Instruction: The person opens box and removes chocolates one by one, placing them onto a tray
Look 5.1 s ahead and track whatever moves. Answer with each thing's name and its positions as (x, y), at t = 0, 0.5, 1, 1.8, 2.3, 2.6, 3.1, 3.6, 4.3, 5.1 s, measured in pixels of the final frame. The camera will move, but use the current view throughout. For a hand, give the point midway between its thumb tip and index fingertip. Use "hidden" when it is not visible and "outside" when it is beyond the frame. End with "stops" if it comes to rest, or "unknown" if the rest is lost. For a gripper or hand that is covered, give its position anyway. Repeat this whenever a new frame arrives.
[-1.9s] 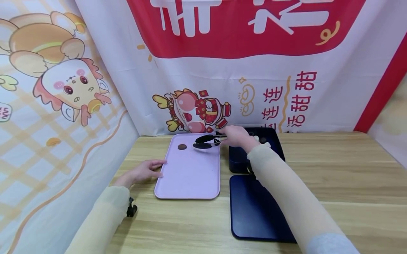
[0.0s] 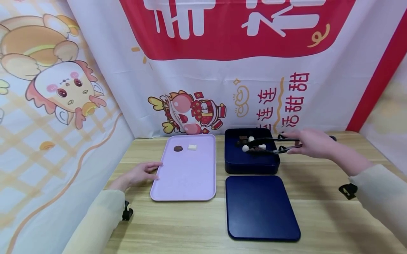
black-tipped metal tongs: (284, 144) (291, 145) (285, 146) (283, 149) (281, 151) (278, 151) (278, 151) (282, 145) (278, 131) (252, 131)
brown square chocolate: (253, 152) (253, 152) (253, 152) (253, 152) (253, 152) (250, 154) (249, 153) (250, 147) (240, 134) (219, 137)
right hand: (281, 145) (288, 146) (282, 147) (280, 150) (278, 153) (275, 152) (276, 151) (280, 147) (274, 133) (248, 131)

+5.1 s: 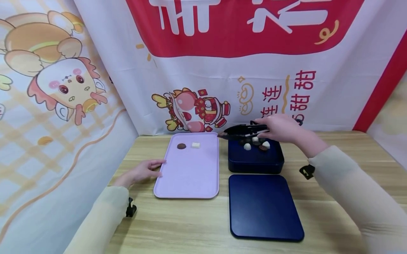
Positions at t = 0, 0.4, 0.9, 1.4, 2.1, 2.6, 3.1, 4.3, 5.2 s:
black-tipped metal tongs: (256, 129) (246, 132) (234, 133) (232, 135) (231, 136) (232, 136) (245, 131) (282, 139) (281, 146)
brown square chocolate: (223, 135) (215, 138) (208, 139) (208, 142) stops
right hand: (252, 130) (242, 132) (232, 133) (229, 136) (228, 137) (230, 136) (241, 132) (279, 140) (278, 146)

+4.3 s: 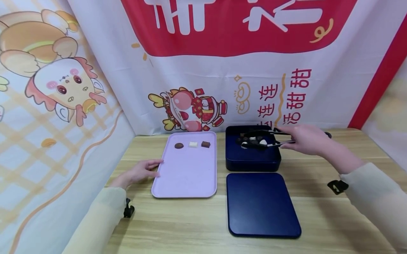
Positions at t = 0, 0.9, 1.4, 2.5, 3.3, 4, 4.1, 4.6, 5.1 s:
black-tipped metal tongs: (279, 138) (278, 144) (273, 143) (273, 145) (276, 139) (266, 137) (264, 137) (252, 137) (231, 144)
white round chocolate: (244, 145) (244, 145) (244, 145) (243, 148) (243, 141) (231, 139) (229, 139) (219, 140) (202, 147)
right hand: (275, 138) (275, 144) (271, 144) (270, 145) (274, 140) (264, 138) (262, 138) (251, 138) (230, 143)

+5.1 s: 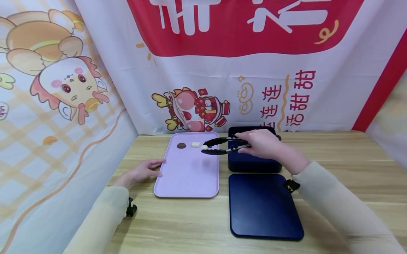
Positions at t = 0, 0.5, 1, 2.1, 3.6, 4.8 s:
black-tipped metal tongs: (234, 145) (221, 148) (211, 148) (203, 150) (264, 141) (287, 142)
white round chocolate: (205, 147) (193, 154) (184, 153) (179, 155) stops
right hand: (233, 144) (218, 149) (208, 150) (200, 149) (262, 143) (284, 143)

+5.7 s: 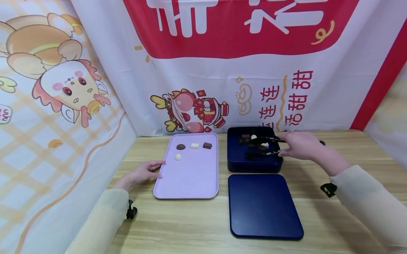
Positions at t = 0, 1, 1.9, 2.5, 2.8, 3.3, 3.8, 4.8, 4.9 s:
black-tipped metal tongs: (280, 145) (279, 145) (281, 141) (279, 138) (270, 137) (251, 137) (233, 144) (217, 147) (217, 147)
dark round chocolate: (252, 146) (251, 147) (249, 142) (244, 139) (236, 139) (219, 141) (205, 147) (194, 153) (194, 154)
right hand: (274, 145) (275, 145) (277, 142) (275, 139) (268, 138) (251, 138) (234, 143) (216, 149) (216, 150)

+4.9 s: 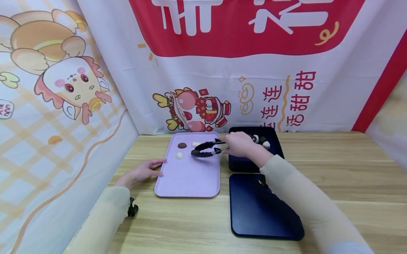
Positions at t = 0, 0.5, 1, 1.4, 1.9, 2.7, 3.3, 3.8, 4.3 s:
black-tipped metal tongs: (219, 146) (218, 148) (222, 147) (233, 142) (254, 140) (281, 138) (276, 141) (268, 141) (269, 143)
right hand: (218, 149) (218, 151) (219, 147) (230, 143) (251, 140) (277, 139) (273, 141) (265, 140) (266, 143)

